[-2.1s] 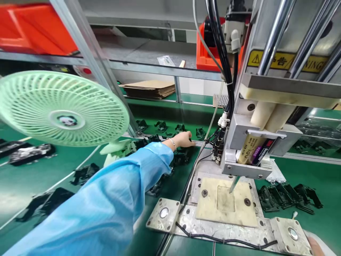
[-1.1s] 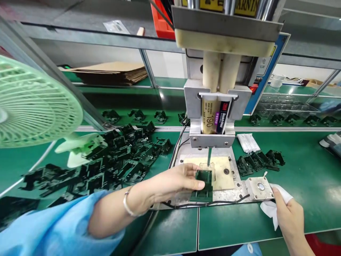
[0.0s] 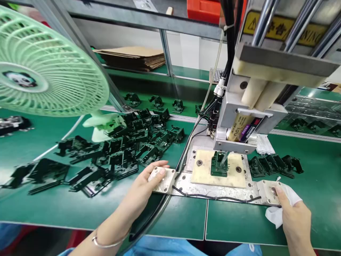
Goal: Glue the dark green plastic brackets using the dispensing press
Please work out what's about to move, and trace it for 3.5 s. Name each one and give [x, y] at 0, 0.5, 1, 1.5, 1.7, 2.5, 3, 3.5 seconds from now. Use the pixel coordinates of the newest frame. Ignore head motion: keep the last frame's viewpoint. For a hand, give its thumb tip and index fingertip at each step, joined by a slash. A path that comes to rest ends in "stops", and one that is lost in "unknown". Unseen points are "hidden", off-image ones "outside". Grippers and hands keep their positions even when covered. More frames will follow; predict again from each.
right hand: [273, 186]/[284, 205] [273, 186]/[280, 201] [272, 185]/[284, 207] [271, 185]/[286, 210] [271, 186]/[281, 205] [272, 186]/[276, 196] [272, 186]/[280, 200] [275, 186]/[280, 196]

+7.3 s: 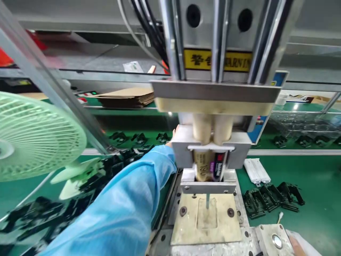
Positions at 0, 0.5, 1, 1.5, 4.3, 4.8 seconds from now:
white wiping cloth: hidden hidden outside outside [295, 255] [297, 255]
dark green plastic bracket: hidden hidden [172, 220] [212, 207] [211, 212] [211, 212]

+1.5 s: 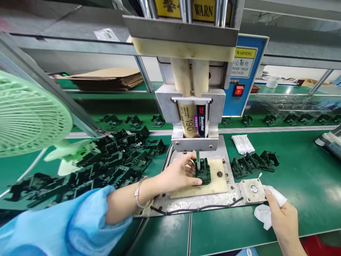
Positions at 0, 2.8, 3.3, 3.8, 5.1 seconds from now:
white wiping cloth: [269, 207] [266, 200] stops
left hand: [202, 182]/[199, 163] [139, 192]/[142, 188] [140, 192]/[145, 188] [142, 191]/[145, 187] unknown
right hand: [264, 191]/[262, 193] [252, 185]/[262, 198] unknown

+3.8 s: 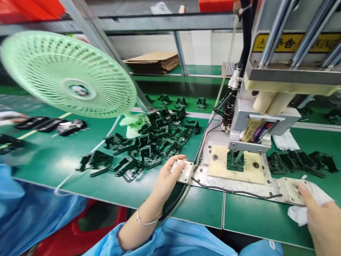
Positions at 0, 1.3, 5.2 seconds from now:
right hand: [295, 185]/[317, 212] [294, 183]/[298, 192] unknown

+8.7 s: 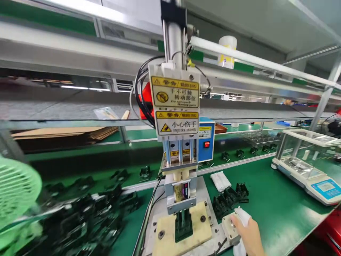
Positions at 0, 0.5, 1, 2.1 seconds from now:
white wiping cloth: [241, 228] [247, 231] [249, 231] [250, 234]
right hand: [232, 214]/[234, 216] [236, 218]/[241, 219] [238, 218]/[245, 217] [238, 220]/[246, 219]

